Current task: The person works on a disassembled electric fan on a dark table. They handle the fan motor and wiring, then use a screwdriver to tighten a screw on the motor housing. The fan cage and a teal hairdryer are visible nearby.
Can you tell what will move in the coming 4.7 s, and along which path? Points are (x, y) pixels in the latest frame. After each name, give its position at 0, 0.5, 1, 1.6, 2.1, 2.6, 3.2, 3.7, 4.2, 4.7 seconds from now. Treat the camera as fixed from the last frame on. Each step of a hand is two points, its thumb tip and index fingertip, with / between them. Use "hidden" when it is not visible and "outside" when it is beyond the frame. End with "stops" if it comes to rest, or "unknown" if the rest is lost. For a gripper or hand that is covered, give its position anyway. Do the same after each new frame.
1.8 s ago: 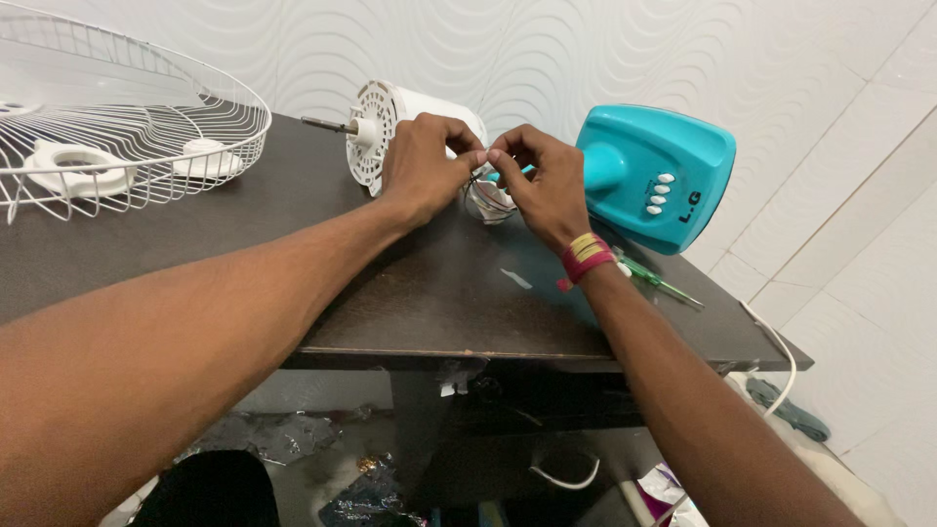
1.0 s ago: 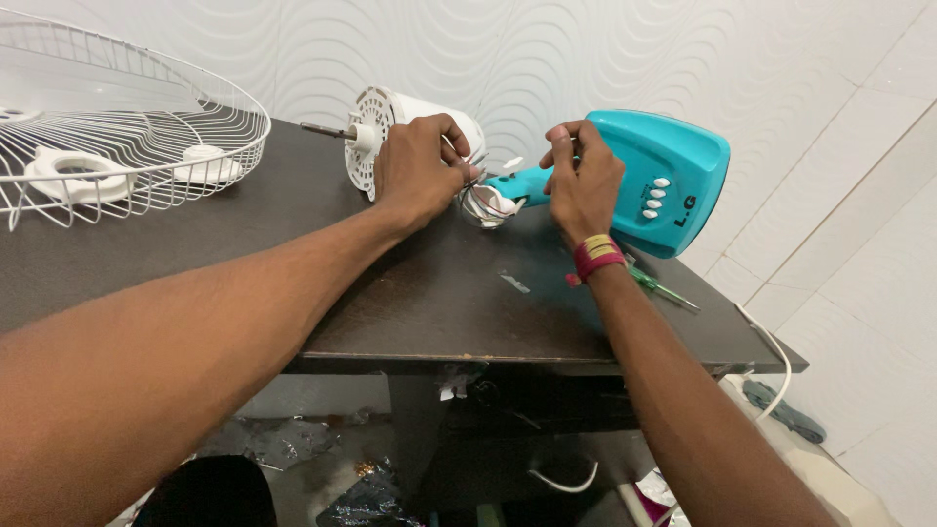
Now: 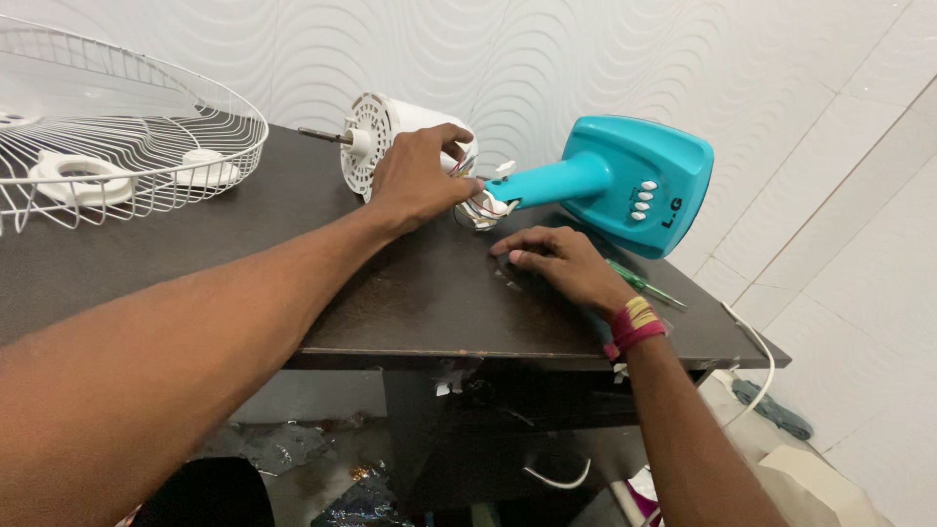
small strip of clear tape: (507, 278) (507, 277) (508, 276) (513, 279) (524, 259) hidden hidden (475, 162) (468, 164) (469, 167)
left hand: (476, 189)/(465, 142) (460, 172)/(459, 135) (468, 163)/(453, 163) (463, 163)/(454, 167) (448, 178)/(448, 166) (451, 195)/(439, 189) (457, 167)/(458, 163) (463, 164)/(466, 163) (462, 164)/(462, 167) (469, 175)/(464, 168)
right hand: (512, 258)/(499, 254) (507, 266)/(499, 260) (512, 266)/(500, 258) (509, 271)/(509, 271) (531, 240)/(530, 251) (532, 230)/(534, 221) (538, 148)/(530, 151) (489, 147)/(480, 152) (478, 159)/(470, 158) (470, 154)/(469, 156)

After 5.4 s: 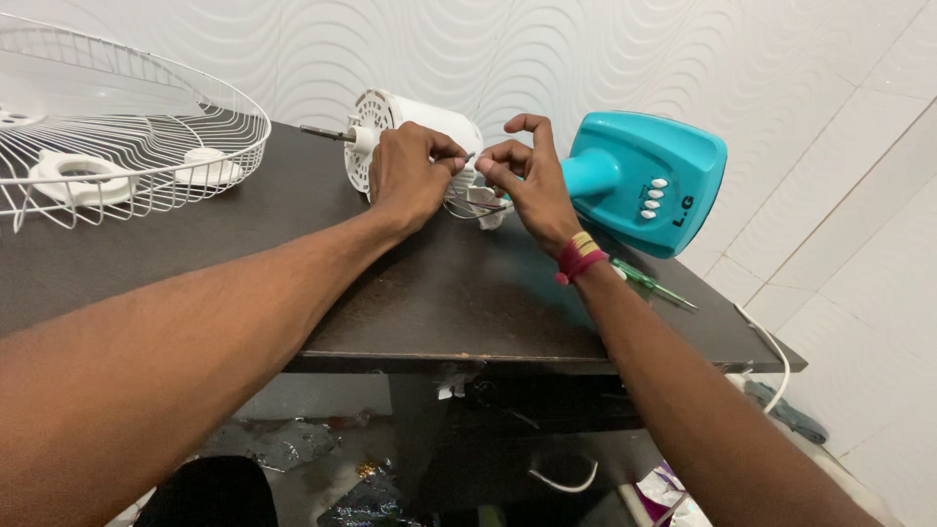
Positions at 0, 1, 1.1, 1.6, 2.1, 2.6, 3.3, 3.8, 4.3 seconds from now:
small strip of clear tape: (471, 160) (470, 168) (470, 168) (469, 166) (467, 164) (468, 165) (472, 159) (481, 174) (479, 179)
left hand: (458, 159)/(463, 154) (462, 162)/(464, 164) (465, 158)/(460, 158) (463, 157)/(460, 155) (462, 155)/(465, 151) (455, 159)/(455, 160) (461, 156)/(460, 153) (471, 173)/(476, 165) (470, 180)/(458, 151)
right hand: (481, 163)/(507, 128) (471, 169)/(509, 130) (473, 167)/(511, 131) (471, 165)/(511, 132) (472, 162)/(509, 130) (470, 171)/(510, 134) (499, 150)/(509, 154) (489, 161)/(480, 180) (488, 169)/(488, 162)

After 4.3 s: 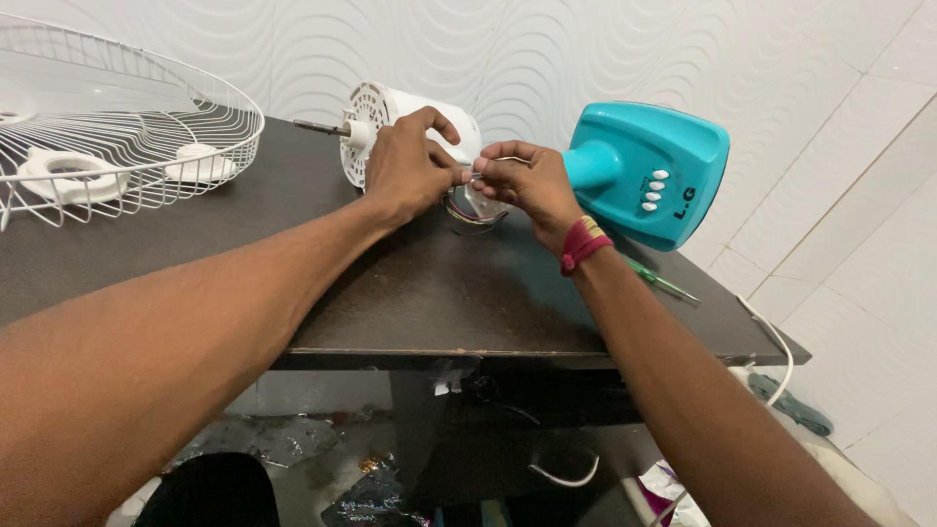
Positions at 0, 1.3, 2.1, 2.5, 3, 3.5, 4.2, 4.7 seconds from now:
left hand: (466, 174)/(453, 144) (470, 162)/(461, 171) (467, 175)/(465, 167) (469, 169)/(466, 164) (467, 159)/(463, 162) (467, 162)/(462, 158) (470, 167)/(469, 159) (468, 171)/(471, 164)
right hand: (484, 162)/(484, 156) (498, 176)/(506, 131) (479, 166)/(475, 177) (479, 160)/(474, 163) (476, 165)/(473, 159) (482, 167)/(473, 152) (512, 130)/(495, 175) (500, 141)/(490, 187)

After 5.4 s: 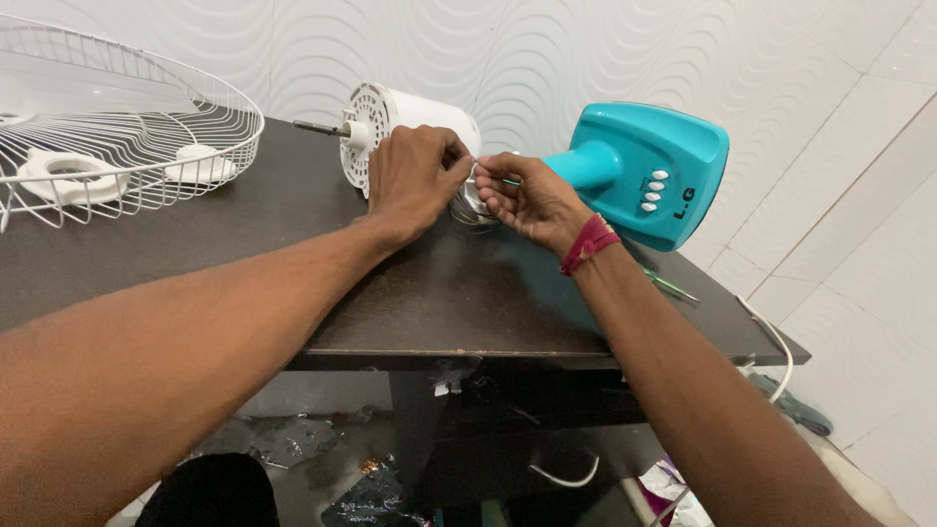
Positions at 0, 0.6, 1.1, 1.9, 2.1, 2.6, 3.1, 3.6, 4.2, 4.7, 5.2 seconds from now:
right hand: (486, 159)/(483, 168) (468, 153)/(469, 170) (476, 155)/(487, 164) (478, 155)/(474, 151) (476, 151)/(473, 151) (500, 136)/(483, 123) (477, 150)/(474, 143) (476, 143)/(475, 149) (479, 151)/(497, 130) (501, 134)/(518, 126) (486, 146)/(513, 132)

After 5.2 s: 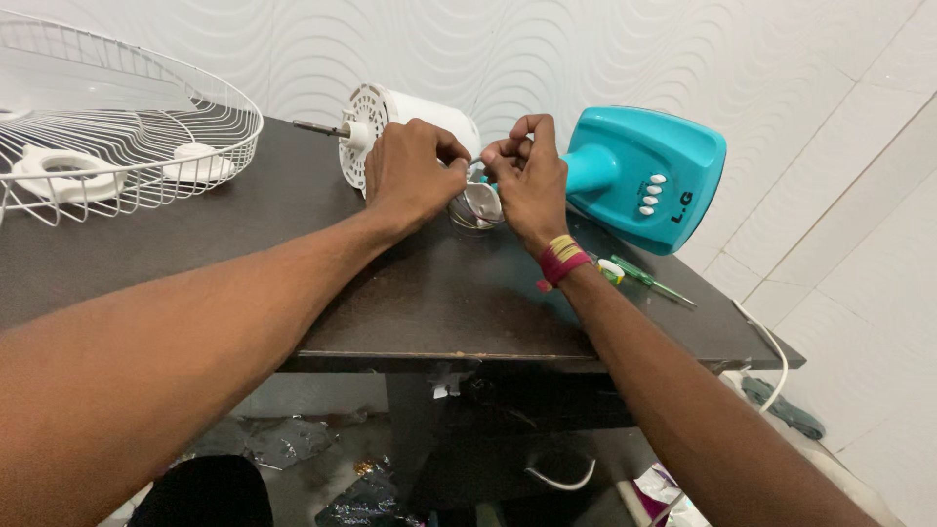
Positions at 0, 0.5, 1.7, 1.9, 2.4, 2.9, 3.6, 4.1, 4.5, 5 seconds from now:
white fan motor: (406, 126) (406, 126) (406, 126) (406, 146) (418, 146) (405, 148) (401, 145) (396, 152) (397, 159) (410, 164)
left hand: (459, 165)/(464, 159) (436, 145)/(451, 147) (343, 103)/(318, 78) (388, 138)/(338, 97) (405, 134)/(339, 87) (416, 137)/(356, 128) (428, 149)/(343, 88) (429, 145)/(352, 111) (422, 132)/(340, 98) (420, 134)/(366, 122)
right hand: (490, 148)/(516, 134) (504, 143)/(516, 134) (495, 180)/(495, 156) (509, 190)/(503, 167) (510, 197)/(492, 163) (482, 204)/(464, 198) (458, 219)/(450, 197) (458, 228)/(448, 166) (559, 177)/(558, 173) (530, 168)/(527, 186)

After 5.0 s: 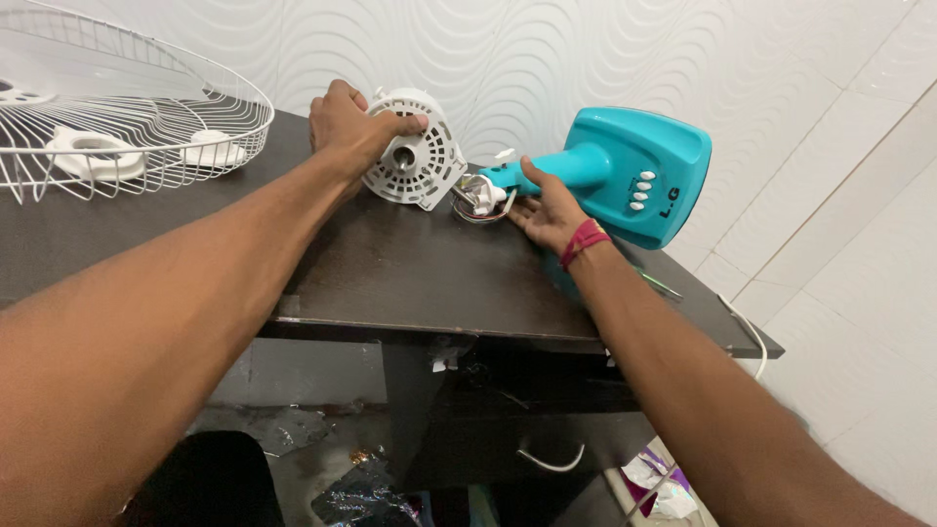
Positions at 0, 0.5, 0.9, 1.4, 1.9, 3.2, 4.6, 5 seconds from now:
white fan motor: (410, 148) (409, 149) (412, 147) (421, 151) (427, 154) (428, 156) (424, 129) (441, 149)
teal fan base with neck: (625, 173) (627, 178) (635, 180) (645, 183) (644, 184) (669, 191) (673, 202) (670, 202)
bundle of thin fan wires: (476, 202) (477, 203) (487, 188) (494, 190) (498, 192) (502, 183) (499, 168) (506, 187)
left hand: (419, 124)/(367, 112) (422, 117)/(371, 121) (405, 119)/(368, 127) (418, 127)/(380, 137) (423, 133)/(388, 144) (435, 125)/(375, 131) (421, 82)/(394, 129) (435, 110)/(396, 104)
right hand: (526, 161)/(522, 179) (525, 173)/(518, 178) (536, 163)/(534, 170) (543, 163)/(538, 173) (546, 165)/(543, 176) (533, 154)/(530, 161) (539, 139)/(525, 157) (527, 148)/(518, 165)

